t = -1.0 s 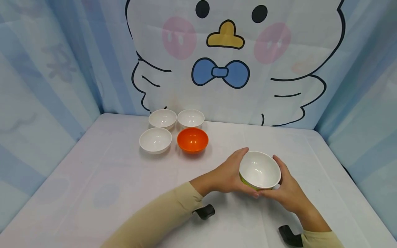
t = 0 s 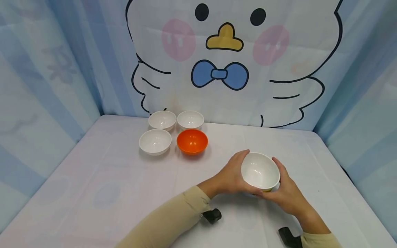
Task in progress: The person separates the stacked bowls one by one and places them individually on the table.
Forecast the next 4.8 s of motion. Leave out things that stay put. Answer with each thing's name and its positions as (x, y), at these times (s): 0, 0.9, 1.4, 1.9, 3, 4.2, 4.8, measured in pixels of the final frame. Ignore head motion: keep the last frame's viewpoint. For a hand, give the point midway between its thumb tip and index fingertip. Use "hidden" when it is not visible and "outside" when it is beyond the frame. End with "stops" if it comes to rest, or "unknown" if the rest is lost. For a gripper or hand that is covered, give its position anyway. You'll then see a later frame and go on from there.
white bowl: (261, 172) (242, 153) (202, 151) (169, 156) (145, 171) stops
left hand: (257, 168) (237, 152) (199, 150) (167, 156) (143, 171) (142, 170) (151, 160)

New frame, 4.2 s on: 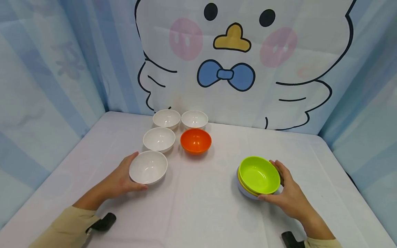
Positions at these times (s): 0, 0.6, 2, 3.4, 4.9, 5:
lime green bowl: (259, 176) (259, 176) (260, 175) (261, 172) (205, 155) (203, 155)
periwinkle blue bowl: (249, 194) (249, 194) hidden (276, 191) hidden hidden
left hand: (146, 168) (155, 158) (253, 170) (256, 168) (202, 153) (200, 154)

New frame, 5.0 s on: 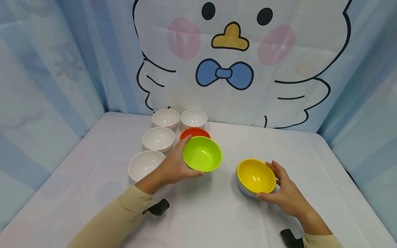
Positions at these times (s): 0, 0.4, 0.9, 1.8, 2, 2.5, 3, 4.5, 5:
lime green bowl: (202, 154) (196, 160) (196, 167) (197, 172) (198, 172) (195, 171) (194, 170) stops
left hand: (199, 153) (193, 158) (195, 164) (198, 171) (199, 172) (195, 171) (191, 169) (233, 168) (256, 171)

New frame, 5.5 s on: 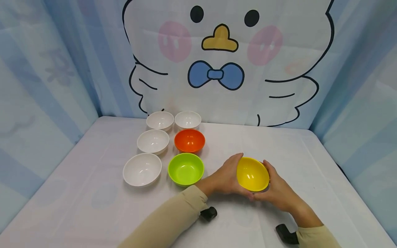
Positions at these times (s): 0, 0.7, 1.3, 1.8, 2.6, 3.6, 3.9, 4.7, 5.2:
yellow bowl: (252, 174) (251, 174) (252, 172) (251, 166) (252, 167) (225, 134) (223, 134) (220, 132) (221, 130)
periwinkle blue bowl: hidden (258, 191) (259, 190) (253, 189) (254, 189) (240, 174) (236, 170) (224, 165) (220, 163)
left hand: (249, 172) (249, 170) (250, 168) (248, 163) (249, 164) (224, 132) (222, 132) (219, 130) (219, 128)

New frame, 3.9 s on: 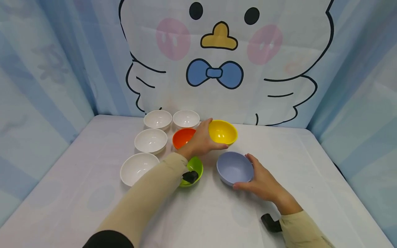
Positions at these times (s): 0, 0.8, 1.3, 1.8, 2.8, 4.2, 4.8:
yellow bowl: (222, 133) (219, 132) (220, 130) (212, 124) (177, 118) (122, 139) (117, 146)
periwinkle blue bowl: (235, 169) (224, 165) (219, 163) (218, 160) (214, 156) stops
left hand: (221, 131) (218, 129) (218, 128) (210, 122) (175, 117) (121, 139) (115, 146)
right hand: (240, 168) (230, 163) (226, 161) unknown

